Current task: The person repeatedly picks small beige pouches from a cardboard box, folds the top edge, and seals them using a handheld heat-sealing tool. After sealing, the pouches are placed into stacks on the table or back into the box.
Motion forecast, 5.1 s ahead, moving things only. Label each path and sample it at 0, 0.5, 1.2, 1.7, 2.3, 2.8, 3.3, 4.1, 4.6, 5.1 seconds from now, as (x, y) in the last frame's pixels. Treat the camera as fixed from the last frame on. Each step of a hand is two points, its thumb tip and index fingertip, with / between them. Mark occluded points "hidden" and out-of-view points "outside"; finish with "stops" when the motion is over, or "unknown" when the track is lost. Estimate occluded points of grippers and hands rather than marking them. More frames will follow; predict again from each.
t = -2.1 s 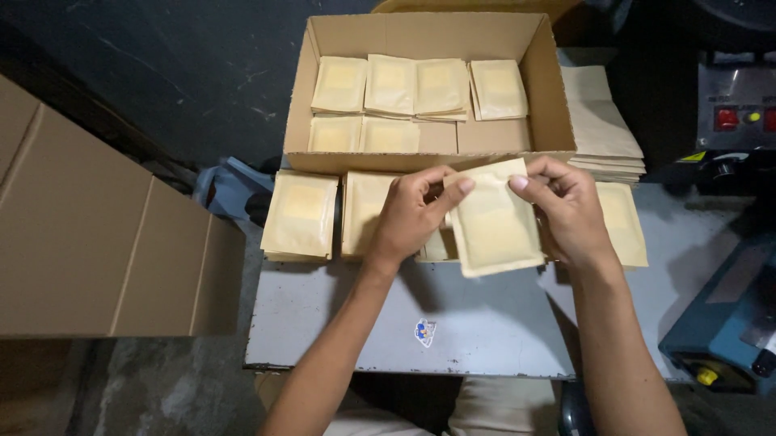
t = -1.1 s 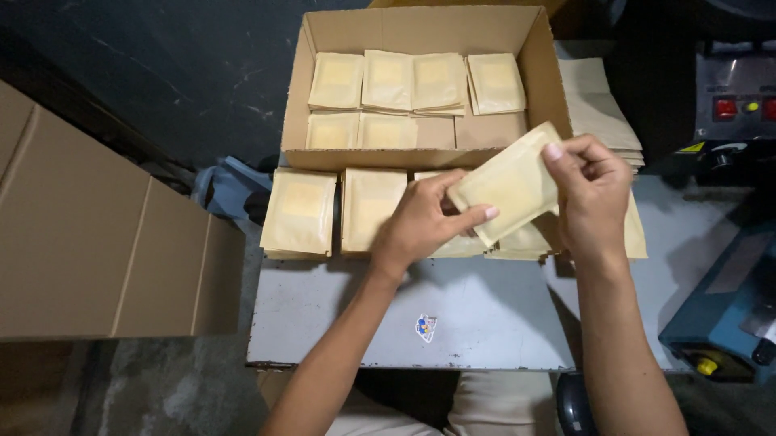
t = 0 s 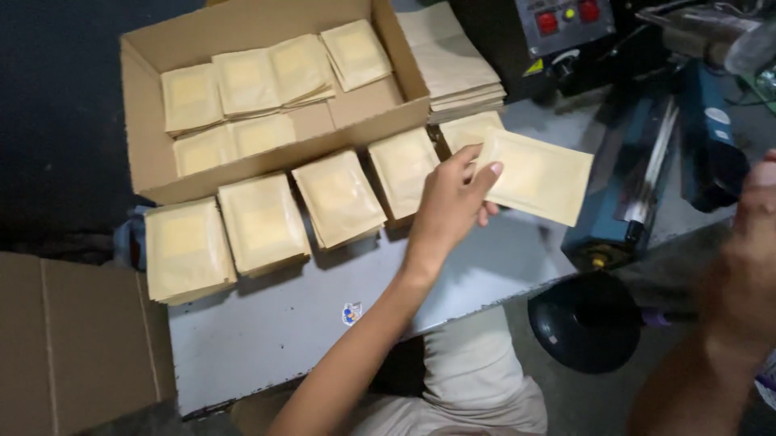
small beige pouch: (535, 177) (627, 176) (625, 154) (621, 152) (616, 152) (615, 152) (615, 153) (615, 152) (615, 151) (623, 151)
blue heat sealer with lever arm: (673, 163) (693, 148) (688, 146) (682, 146) (676, 146) (674, 147) (673, 149) (674, 149) (676, 147) (684, 152)
left hand: (497, 166)/(487, 144) (602, 162)/(588, 137) (602, 140)/(593, 120) (593, 146)/(585, 111) (565, 177)/(581, 132) (563, 178)/(581, 135) (563, 180)/(581, 136) (569, 181)/(583, 140) (574, 181)/(584, 141) (549, 179)/(604, 143)
right hand: (715, 232)/(729, 177) (754, 166)/(741, 168) (693, 204)/(687, 202) (688, 209)/(681, 206) (681, 211)/(676, 206) (677, 210)/(673, 209) (677, 212)/(674, 209) (677, 211)/(673, 206) (682, 207)/(679, 201) (690, 205)/(685, 201)

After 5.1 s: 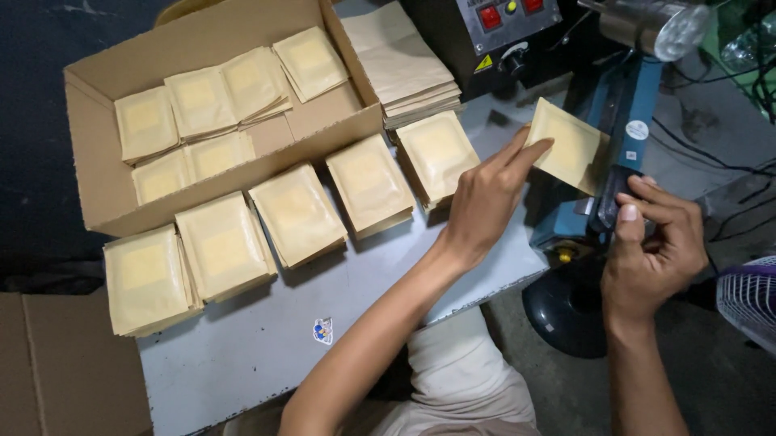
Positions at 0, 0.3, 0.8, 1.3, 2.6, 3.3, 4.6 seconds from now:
small beige pouch: (567, 147) (565, 153) (539, 171) (570, 158) (570, 145) (566, 145) (561, 150)
left hand: (501, 179)/(546, 141) (508, 170)/(540, 154) (519, 147)/(514, 150) (554, 129)/(537, 115) (554, 126)/(538, 108) (548, 160)/(543, 129) (542, 174)/(537, 147)
right hand: (631, 200)/(628, 195) (636, 200)/(635, 194) (685, 175)/(669, 167) (652, 195)/(644, 184) (633, 208)/(630, 200) (631, 208)/(626, 201) (628, 210)/(623, 202)

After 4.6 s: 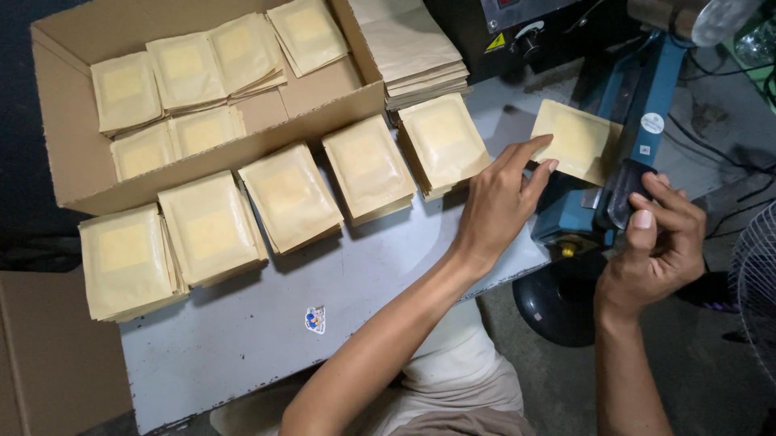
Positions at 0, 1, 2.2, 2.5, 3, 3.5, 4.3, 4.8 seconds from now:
small beige pouch: (575, 142) (576, 142) (419, 168) (370, 167) (262, 186) (278, 196) (261, 198) (237, 199)
blue heat sealer with lever arm: (634, 136) (635, 136) (574, 177) stops
left hand: (553, 167)/(548, 137) (542, 173)/(552, 136) (363, 194)/(379, 196) (316, 204)/(334, 204) (209, 136)/(236, 160) (232, 162)/(240, 183) (199, 158)/(212, 163) (186, 156)/(197, 156)
right hand: (644, 209)/(637, 200) (646, 211)/(639, 201) (625, 196)/(653, 182) (378, 140)/(383, 98) (251, 104)/(285, 155) (287, 138)/(304, 156) (301, 132)/(309, 156) (290, 163)/(291, 174)

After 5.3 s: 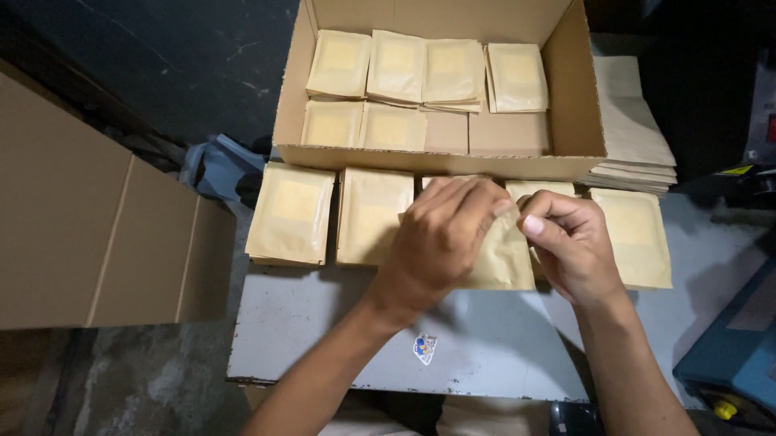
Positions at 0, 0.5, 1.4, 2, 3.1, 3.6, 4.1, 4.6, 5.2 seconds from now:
small beige pouch: (495, 246) (499, 239) (483, 268) (502, 244) (498, 242) (500, 247) (502, 249) (495, 194) (518, 136)
left hand: (511, 205)/(507, 209) (502, 199)/(505, 202) (508, 210)/(509, 214) (513, 205)/(508, 214) (508, 202)/(496, 204) (498, 199)/(489, 202) (507, 204)/(498, 202) (464, 180)/(460, 184) (492, 195)/(478, 163)
right hand: (526, 222)/(524, 239) (525, 212)/(523, 227) (517, 241)/(511, 220) (528, 207)/(537, 212) (533, 203)/(526, 208) (528, 213)/(529, 223) (517, 211)/(526, 221) (496, 223)/(492, 214) (533, 191)/(536, 170)

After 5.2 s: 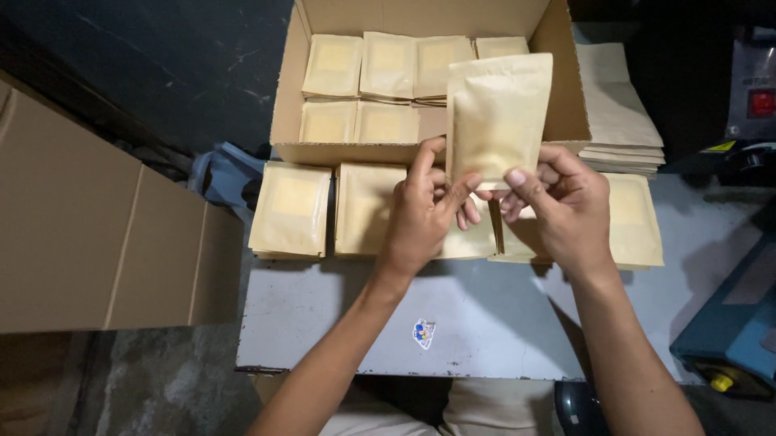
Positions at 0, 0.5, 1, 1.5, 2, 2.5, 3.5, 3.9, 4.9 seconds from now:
small beige pouch: (497, 121) (522, 137) (545, 182) (522, 182) (524, 195) (499, 174) (620, 105) (576, 177) (527, 215)
left hand: (475, 178)/(461, 149) (487, 185)/(484, 160) (514, 226)/(505, 206) (494, 187)/(480, 216) (454, 161)/(472, 145) (468, 170)/(436, 120) (487, 202)/(485, 164) (473, 217)/(466, 191) (467, 221)/(468, 191)
right hand: (515, 173)/(518, 154) (501, 181)/(517, 164) (577, 141)/(568, 153) (529, 164)/(540, 162) (508, 193)/(532, 179) (556, 175)/(522, 163) (626, 131)/(647, 117) (593, 186)/(603, 173) (541, 224)/(550, 214)

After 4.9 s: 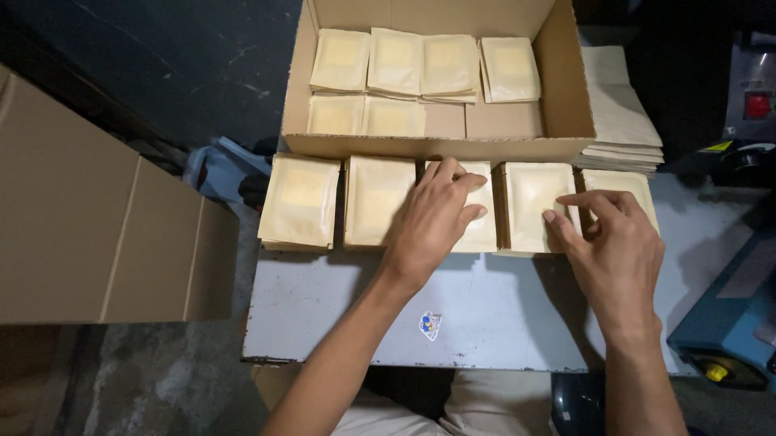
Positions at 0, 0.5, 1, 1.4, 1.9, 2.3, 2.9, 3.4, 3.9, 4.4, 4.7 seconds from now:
small beige pouch: (394, 117) (394, 117) (394, 117) (394, 117) (390, 114) (390, 110) (432, 48) (463, 127) (493, 195) (503, 217) (506, 193)
left hand: (481, 212)/(482, 183) (487, 197)/(481, 172) (393, 147)/(400, 129) (385, 139)/(395, 136) (383, 142)/(393, 138) (385, 143)/(394, 133) (401, 116)/(386, 105) (397, 119)/(413, 149) (481, 156)/(471, 175) (501, 184)/(490, 184) (501, 179)/(486, 178)
right hand: (553, 215)/(562, 206) (552, 201)/(557, 195) (491, 115)/(491, 100) (425, 121)/(415, 98) (411, 113)/(410, 92) (411, 105)/(415, 97) (483, 53)/(486, 48) (521, 155)/(521, 147) (507, 179)/(504, 172) (511, 162)/(511, 164) (540, 152)/(540, 146)

